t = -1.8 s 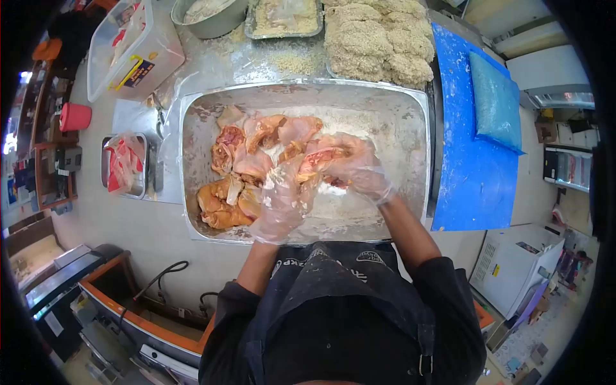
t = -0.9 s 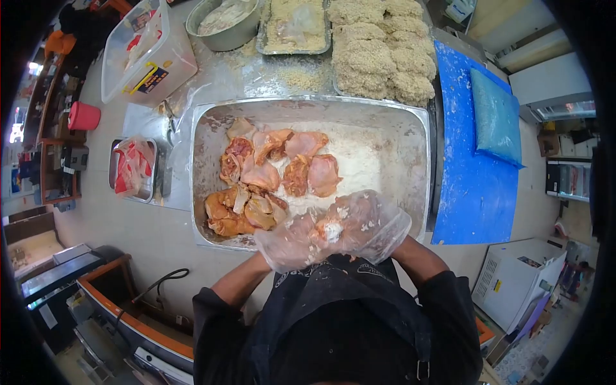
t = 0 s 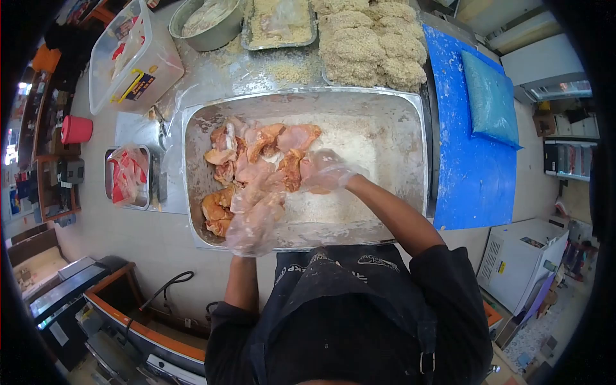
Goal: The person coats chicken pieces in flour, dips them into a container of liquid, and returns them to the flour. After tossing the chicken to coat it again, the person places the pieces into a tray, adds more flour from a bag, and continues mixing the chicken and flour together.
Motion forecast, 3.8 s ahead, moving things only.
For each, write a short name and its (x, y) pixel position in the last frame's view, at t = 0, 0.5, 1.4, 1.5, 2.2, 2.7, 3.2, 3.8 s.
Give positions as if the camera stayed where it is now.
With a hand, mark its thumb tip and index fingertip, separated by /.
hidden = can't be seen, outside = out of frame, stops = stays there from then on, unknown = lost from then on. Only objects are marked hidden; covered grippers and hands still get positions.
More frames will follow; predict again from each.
blue plastic sheet: (474, 133) (474, 133) (474, 133) (474, 133) (449, 124) (453, 127) (459, 117) (472, 98)
light blue bag of flour: (490, 98) (490, 98) (490, 98) (490, 98) (485, 84) (494, 90) (505, 85) (502, 67)
chicken piece: (314, 171) (294, 192) (330, 198) (354, 187) stops
left hand: (271, 197)/(271, 170) (302, 213)/(300, 198) (331, 212)/(325, 193) (337, 206)/(326, 185) (430, 198)/(416, 171) (432, 193)/(415, 172) (480, 187)/(481, 157) (466, 154)/(474, 132)
right hand: (305, 185)/(309, 174) (302, 206)/(302, 172) (375, 210)/(381, 193) (451, 201)/(449, 196) (526, 175)/(523, 188) (523, 182)/(517, 178) (523, 179)/(517, 180) (516, 146)/(510, 148)

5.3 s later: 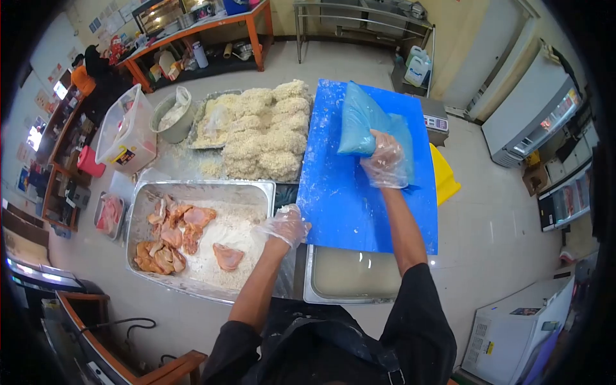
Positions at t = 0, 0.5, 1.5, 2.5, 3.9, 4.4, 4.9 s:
light blue bag of flour: (375, 135) (345, 158) stops
chicken piece: (191, 240) (191, 240) (191, 240) (201, 280) hidden hidden hidden
pile of chicken pieces: (159, 258) (159, 258) (159, 258) (172, 267) (182, 246) (193, 260) (180, 239)
left hand: (308, 224)/(295, 216) (278, 253)/(262, 228) (167, 214)/(162, 208) (181, 250)/(180, 249) (166, 238)/(185, 248) (179, 249)/(187, 252) (157, 230)/(162, 223)
right hand: (367, 148)/(373, 132) (334, 188)/(331, 166) (255, 222)/(255, 213) (214, 249)/(219, 247) (191, 235)/(195, 237) (233, 258)/(244, 265) (225, 216)/(237, 213)

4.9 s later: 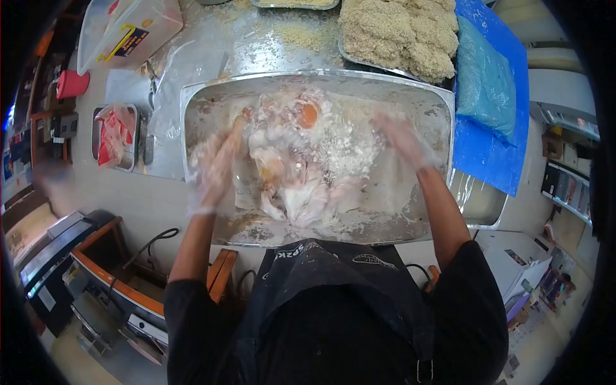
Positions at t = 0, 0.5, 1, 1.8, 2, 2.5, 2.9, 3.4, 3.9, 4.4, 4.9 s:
pile of chicken pieces: (303, 164) (297, 189) (313, 169) (314, 181) (312, 179) (317, 157) (308, 163) (308, 175) (311, 160) (314, 183) (304, 158)
left hand: (237, 151)/(236, 132) (256, 161)/(255, 139) (291, 204)/(311, 182) (269, 182)/(268, 172) (290, 190)/(295, 185) (241, 124)/(236, 112) (261, 129)/(272, 126) (282, 170)/(289, 164) (263, 133)/(261, 121) (247, 177)/(246, 161) (264, 158)/(272, 149)
right hand: (374, 122)/(371, 114) (337, 191)/(326, 173) (347, 165)/(336, 156) (364, 184)/(359, 178) (339, 186)/(325, 177) (370, 112)/(367, 107) (335, 153)/(324, 150) (325, 172)/(320, 164) (340, 109)/(333, 103) (372, 152)/(374, 146) (342, 148)/(328, 151)

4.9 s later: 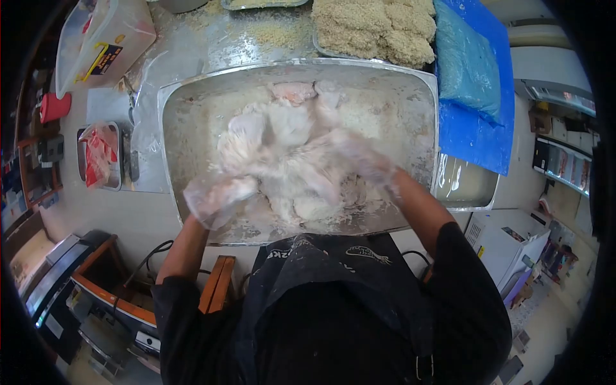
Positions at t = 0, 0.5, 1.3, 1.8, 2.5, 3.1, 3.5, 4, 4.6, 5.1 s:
pile of chicken pieces: (287, 159) (295, 155) (296, 145) (292, 151) (299, 155) (290, 165) (309, 171) (297, 171) stops
chicken piece: hidden hidden hidden hidden hidden hidden hidden (318, 112) (356, 128) (474, 191)
chicken piece: hidden hidden hidden hidden hidden hidden hidden (231, 136) (249, 158) (269, 144)
left hand: (246, 163)/(254, 153) (269, 142)/(266, 118) (272, 175)/(271, 167) (263, 140)/(274, 133) (299, 124)/(293, 113) (205, 130)/(202, 121) (316, 166)/(312, 149) (229, 151)/(223, 145) (260, 169)/(263, 145) (280, 166)/(278, 138)
right hand: (324, 145)/(311, 149) (292, 142)/(283, 133) (328, 162)/(319, 148) (286, 165)/(282, 160) (322, 127)/(316, 114) (367, 189)/(373, 174) (342, 153)/(347, 142) (309, 116)/(303, 100) (361, 132)/(366, 114) (481, 195)/(483, 185)

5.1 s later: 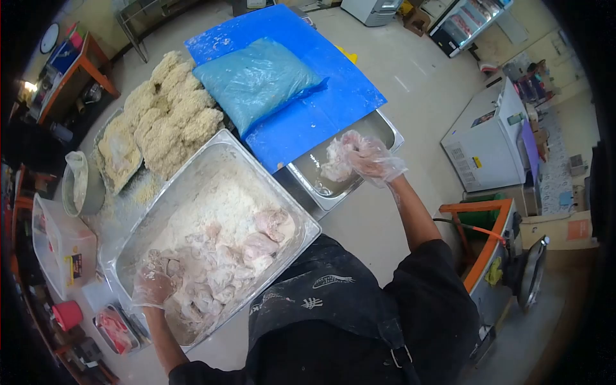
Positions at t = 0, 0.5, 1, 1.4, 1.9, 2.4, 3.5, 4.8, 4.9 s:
chicken piece: (342, 157) (339, 163) (349, 157) (348, 157) (356, 150) (367, 140) (235, 180) (226, 196) (226, 196)
chicken piece: (166, 267) (312, 170) (331, 167) (344, 166) (351, 160) (360, 152) (208, 188) (196, 209) (196, 209)
left hand: (180, 274)/(170, 260) (321, 179)/(316, 157) (335, 164)/(327, 160) (349, 164)/(344, 160) (344, 172)/(337, 168) (356, 164)/(356, 156) (199, 205)/(188, 182) (168, 298)/(161, 290) (167, 296)/(163, 289)
right hand: (350, 152)/(348, 143) (352, 151)/(351, 145) (364, 141)/(362, 139) (364, 151)/(360, 144) (351, 159)/(353, 156) (367, 144)/(369, 134) (245, 184)/(245, 176) (219, 255)/(215, 248) (220, 256)/(214, 245)

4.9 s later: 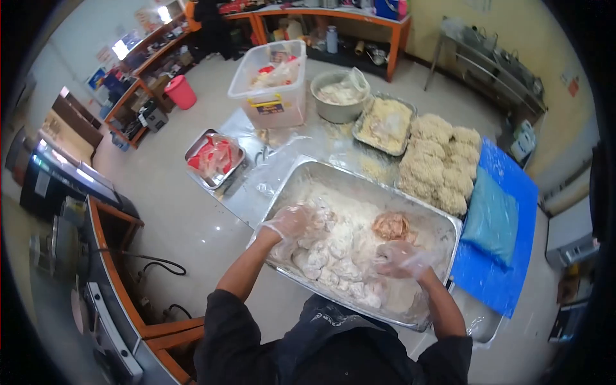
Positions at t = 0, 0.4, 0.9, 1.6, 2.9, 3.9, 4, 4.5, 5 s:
chicken piece: (313, 221) (452, 246) hidden hidden (540, 246) (397, 218) stops
chicken piece: (387, 260) (478, 283) hidden hidden (550, 289) (419, 234) stops
left hand: (308, 225)/(311, 218) (449, 275)/(465, 252) (453, 320)/(457, 311) (446, 313)/(449, 308) (551, 283)/(554, 274) (379, 237)/(377, 224) (356, 256)/(357, 244) (353, 252)/(352, 248) (310, 224)/(312, 210)
right hand: (378, 268)/(381, 258) (487, 295)/(493, 287) (473, 322)/(474, 323) (466, 322)/(469, 314) (546, 339)/(548, 336) (424, 257)/(427, 252) (405, 276)/(404, 270) (381, 264)/(384, 252) (369, 252)/(367, 241)

